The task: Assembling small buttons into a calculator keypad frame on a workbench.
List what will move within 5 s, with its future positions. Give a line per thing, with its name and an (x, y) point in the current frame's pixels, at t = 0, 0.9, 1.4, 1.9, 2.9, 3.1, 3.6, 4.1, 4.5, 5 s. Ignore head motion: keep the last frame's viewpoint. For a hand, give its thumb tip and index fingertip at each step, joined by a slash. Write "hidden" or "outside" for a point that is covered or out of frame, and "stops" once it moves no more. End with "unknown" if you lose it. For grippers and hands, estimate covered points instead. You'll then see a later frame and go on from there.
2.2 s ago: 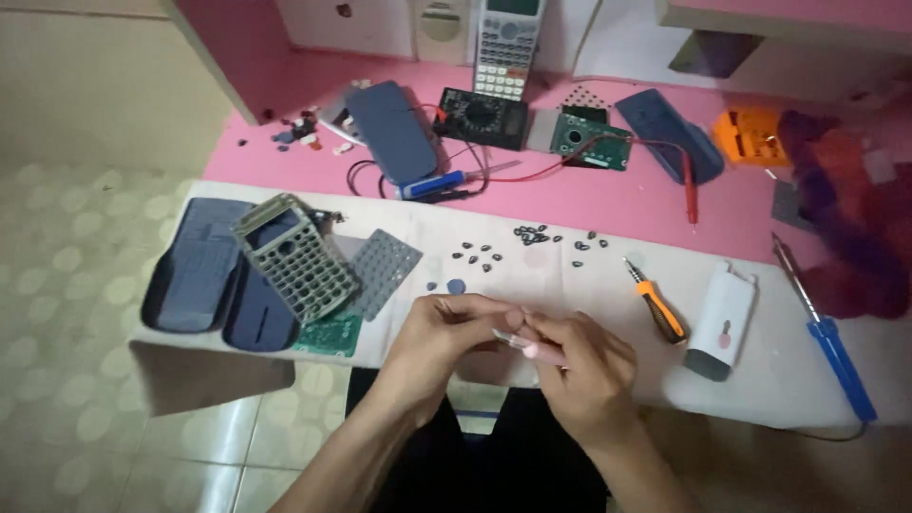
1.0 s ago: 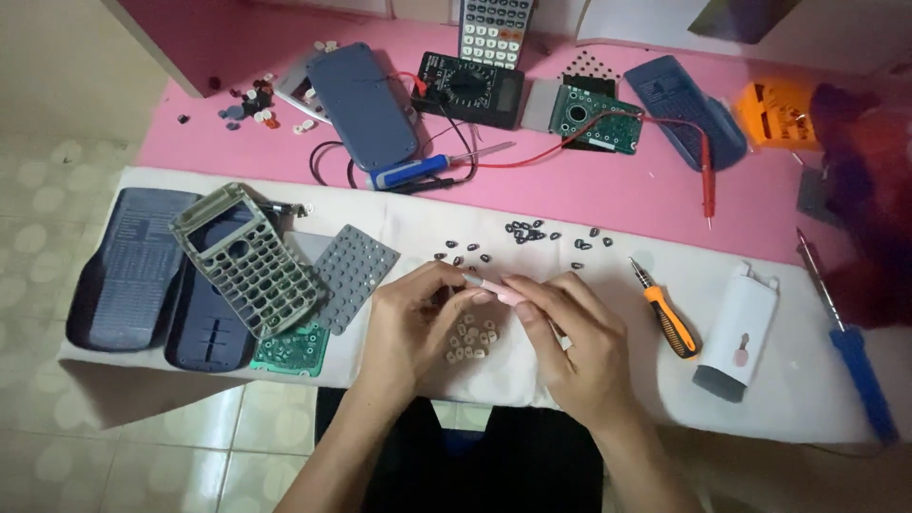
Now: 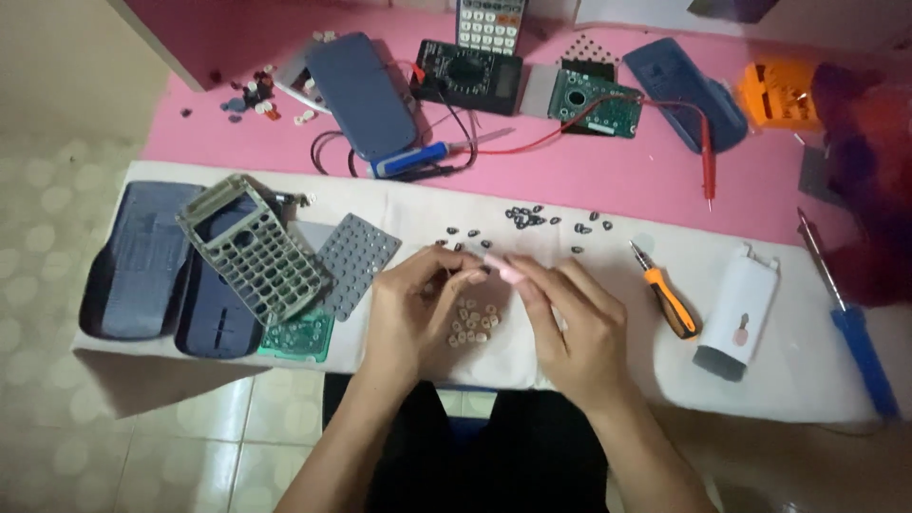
pink pen-shaped cleaning tool: (509, 272) (506, 278) (522, 258) (517, 268) (487, 263) (485, 262) (482, 265) (480, 272) stops
small black calculator button: (483, 269) (482, 269) (481, 268) (469, 256) stops
left hand: (486, 271)/(482, 270) (486, 271)/(482, 268) (489, 280)/(482, 268) (467, 263)/(468, 248) (466, 271)/(427, 248) (466, 270)/(430, 247) (469, 270)/(460, 233) (463, 270)/(451, 217) (456, 269)/(441, 224) (456, 270)/(437, 231)
right hand: (518, 278)/(504, 257) (520, 282)/(508, 261) (533, 265)/(516, 239) (528, 272)/(514, 250) (502, 275)/(494, 256) (499, 275)/(494, 254) (493, 284)/(490, 264) (487, 291)/(483, 274) stops

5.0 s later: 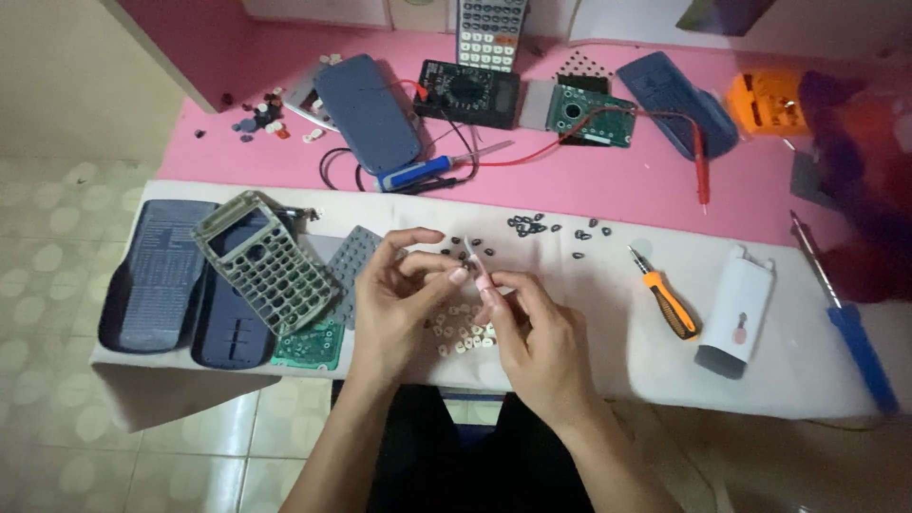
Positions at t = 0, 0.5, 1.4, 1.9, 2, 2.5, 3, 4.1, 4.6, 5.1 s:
pink pen-shaped cleaning tool: (482, 278) (533, 305) (534, 264) (613, 261) (606, 260) (543, 295) (522, 313) (496, 285) (497, 285) (502, 278)
small black calculator button: (469, 266) (479, 269) (496, 273) stops
small black calculator button: (577, 255) (577, 255) (577, 255) (577, 255) (573, 260) (488, 278) (472, 286) hidden hidden (473, 269)
left hand: (463, 279)/(444, 243) (506, 315)/(489, 273) (442, 265)/(442, 255) (441, 263)/(444, 256) (441, 262)/(446, 253) (487, 284)/(491, 271) (485, 294)/(483, 278) (471, 278)/(477, 279) stops
right hand: (493, 302)/(489, 288) (511, 300)/(521, 311) (509, 280)/(519, 265) (578, 264)/(588, 251) (577, 264)/(588, 251) (501, 284)/(507, 268) (494, 295)/(492, 282) (502, 295)/(506, 280) stops

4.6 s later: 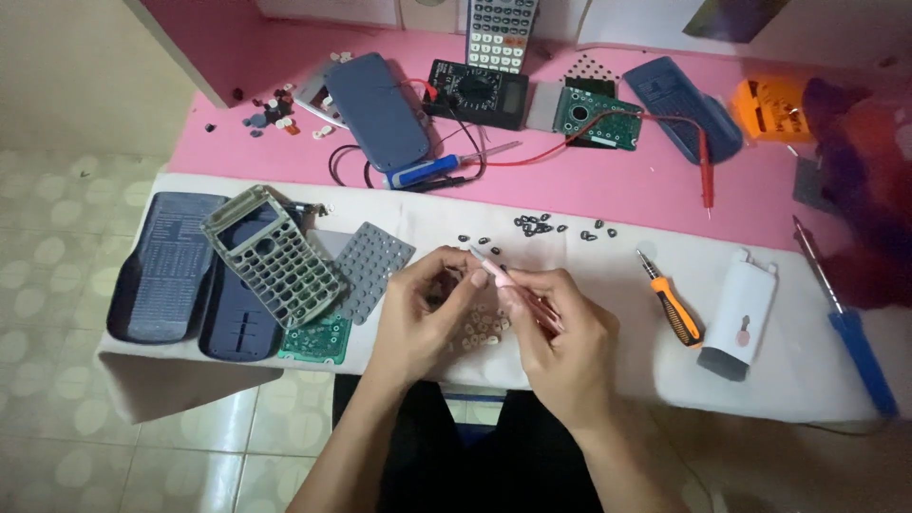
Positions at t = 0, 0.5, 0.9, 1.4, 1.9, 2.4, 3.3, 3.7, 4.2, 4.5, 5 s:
pink pen-shaped cleaning tool: (507, 284) (512, 277) (515, 285) (532, 274) (539, 307) (530, 313) (522, 307) (533, 301) (541, 300) stops
small black calculator button: hidden (488, 266) (491, 272) (496, 271) (501, 295) (496, 291) (503, 296) (508, 290) hidden hidden hidden
left hand: (484, 274)/(489, 276) (484, 276)/(488, 278) (487, 275)/(492, 277) (495, 283)/(495, 272) (506, 304)/(502, 295) (492, 295)/(496, 293) (493, 298)/(497, 294) (497, 296)/(503, 290) (506, 299)/(502, 296) (505, 300)/(499, 296) (504, 293)/(498, 288)
right hand: (511, 296)/(513, 280) (516, 295)/(518, 282) (519, 293)/(522, 279) (534, 280)/(533, 258) (502, 299)/(509, 291) (503, 303)/(513, 305) (505, 316)/(518, 326) (510, 310)/(511, 289) (516, 303)/(508, 270) stops

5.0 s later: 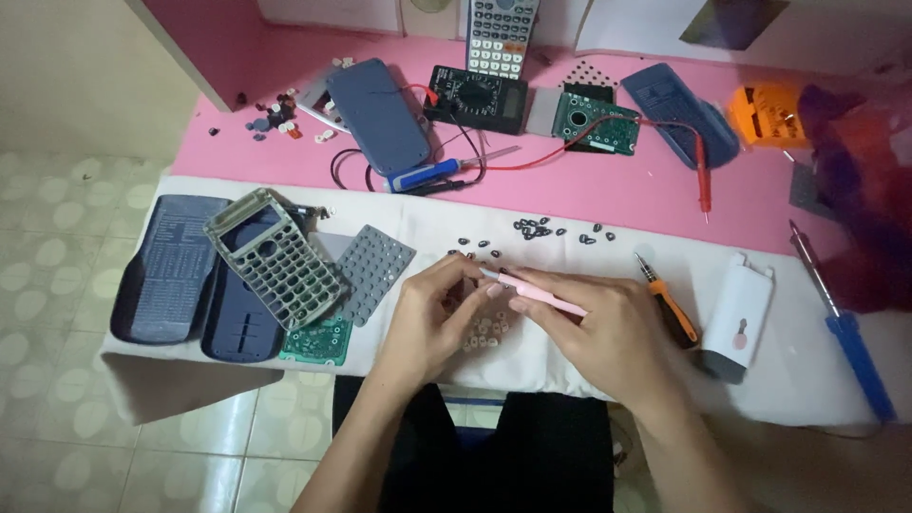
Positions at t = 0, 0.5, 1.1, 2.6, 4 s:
pink pen-shaped cleaning tool: (536, 294) (527, 296) (502, 290) (580, 241) (529, 309)
small black calculator button: (547, 231) (547, 231) (547, 231) hidden (487, 269)
left hand: (501, 292)/(495, 287) (499, 286)/(501, 278) (486, 280)/(486, 274) (432, 249)/(442, 246) (488, 279)/(491, 266)
right hand: (520, 302)/(509, 271) (503, 301)/(500, 276) (486, 296)/(486, 293) (550, 254)/(552, 236) (493, 291)/(495, 278)

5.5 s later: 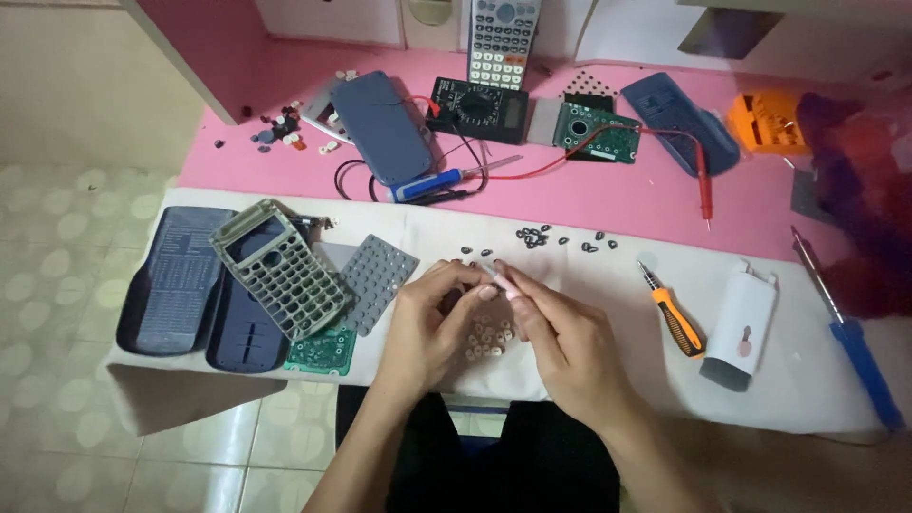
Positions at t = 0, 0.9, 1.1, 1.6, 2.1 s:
right hand: (521, 299)/(499, 262) (526, 303)/(503, 277) (525, 307)/(501, 286) (509, 307)/(502, 303) (508, 303)/(500, 302)

